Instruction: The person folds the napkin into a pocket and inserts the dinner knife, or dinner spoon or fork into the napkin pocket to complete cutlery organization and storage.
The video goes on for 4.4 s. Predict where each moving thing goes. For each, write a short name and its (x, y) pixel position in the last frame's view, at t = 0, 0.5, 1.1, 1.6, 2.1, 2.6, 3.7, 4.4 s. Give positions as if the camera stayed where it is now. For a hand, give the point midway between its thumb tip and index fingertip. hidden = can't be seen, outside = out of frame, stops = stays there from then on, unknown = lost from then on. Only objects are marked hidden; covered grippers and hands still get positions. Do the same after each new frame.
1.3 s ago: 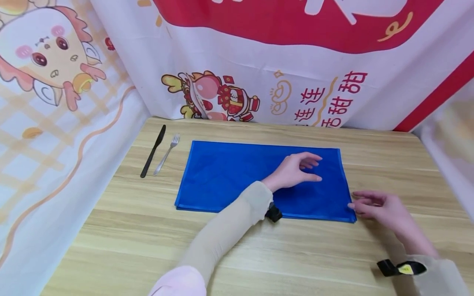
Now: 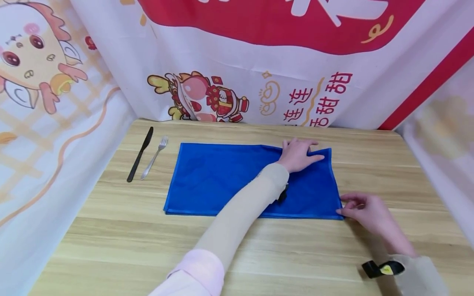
blue cloth napkin: (255, 179) (255, 180) (255, 180) (257, 180) (280, 182) (300, 183) (268, 183) (254, 180)
left hand: (317, 150) (322, 154) (323, 149) (320, 139) (322, 140) (315, 132) (261, 120) (226, 131)
right hand: (334, 203) (334, 203) (332, 195) (333, 204) (359, 195) (370, 188) (293, 190) (246, 197)

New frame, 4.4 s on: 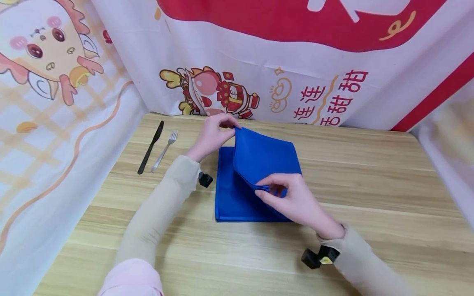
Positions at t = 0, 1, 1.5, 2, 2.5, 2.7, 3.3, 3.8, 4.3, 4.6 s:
blue cloth napkin: (261, 176) (260, 178) (257, 181) (257, 182) (256, 182) (256, 182) (256, 183) (256, 183) (256, 187) (256, 189)
left hand: (235, 127) (224, 137) (217, 143) (216, 147) (216, 147) (217, 147) (218, 149) (221, 148) (228, 146) (227, 144)
right hand: (252, 192) (232, 202) (221, 206) (217, 212) (215, 214) (220, 213) (277, 143) (278, 149) (285, 154) (287, 158)

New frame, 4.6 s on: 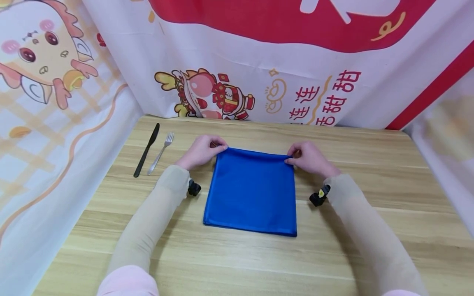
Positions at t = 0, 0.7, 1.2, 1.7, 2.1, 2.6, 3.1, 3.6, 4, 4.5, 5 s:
blue cloth napkin: (253, 190) (254, 189) (264, 186) (272, 179) (268, 170) stops
left hand: (224, 146) (227, 144) (233, 144) (238, 139) (238, 128) (235, 132) (237, 152) (233, 169) (230, 183) (228, 196) (230, 194)
right hand: (283, 159) (291, 160) (301, 155) (306, 149) (302, 143) (295, 146) (292, 164) (293, 177) (297, 189) (297, 200) (298, 198)

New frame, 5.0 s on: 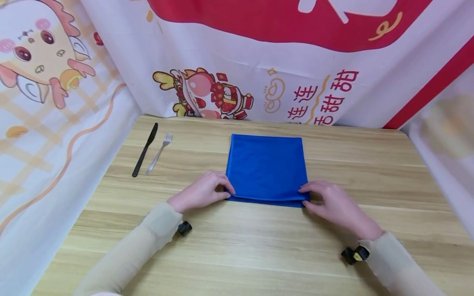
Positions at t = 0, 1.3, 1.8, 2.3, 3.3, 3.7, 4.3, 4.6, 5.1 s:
left hand: (230, 194) (229, 196) (229, 198) (228, 198) (231, 130) (230, 131) (233, 137) stops
right hand: (297, 197) (301, 200) (300, 204) (301, 205) (306, 198) (304, 201) (304, 202) (303, 201) (305, 196)

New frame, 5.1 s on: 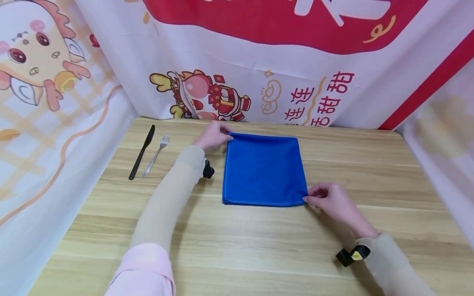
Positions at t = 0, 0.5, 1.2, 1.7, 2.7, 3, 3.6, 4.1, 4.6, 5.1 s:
blue cloth napkin: (264, 169) (271, 169) (269, 179) (271, 179) (266, 171) stops
left hand: (230, 136) (225, 144) (217, 173) (218, 172) (222, 200) (221, 197) (236, 165) (259, 168) (272, 182) (288, 195)
right hand: (303, 197) (316, 179) (314, 169) (317, 169) (295, 138) (295, 139) (304, 133) (307, 148) (310, 170) (309, 186)

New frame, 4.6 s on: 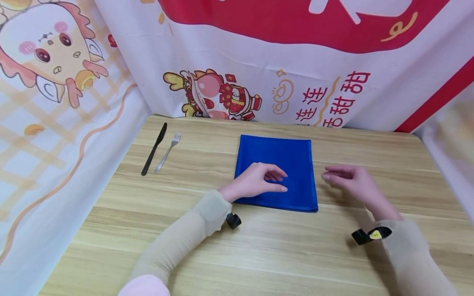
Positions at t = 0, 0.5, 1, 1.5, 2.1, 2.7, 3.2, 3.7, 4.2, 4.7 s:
left hand: (282, 182) (298, 196) (306, 205) (306, 205) (305, 201) (302, 199) (299, 193) (286, 170) (269, 154) (253, 138)
right hand: (321, 172) (319, 188) (318, 199) (313, 197) (311, 195) (310, 197) stops

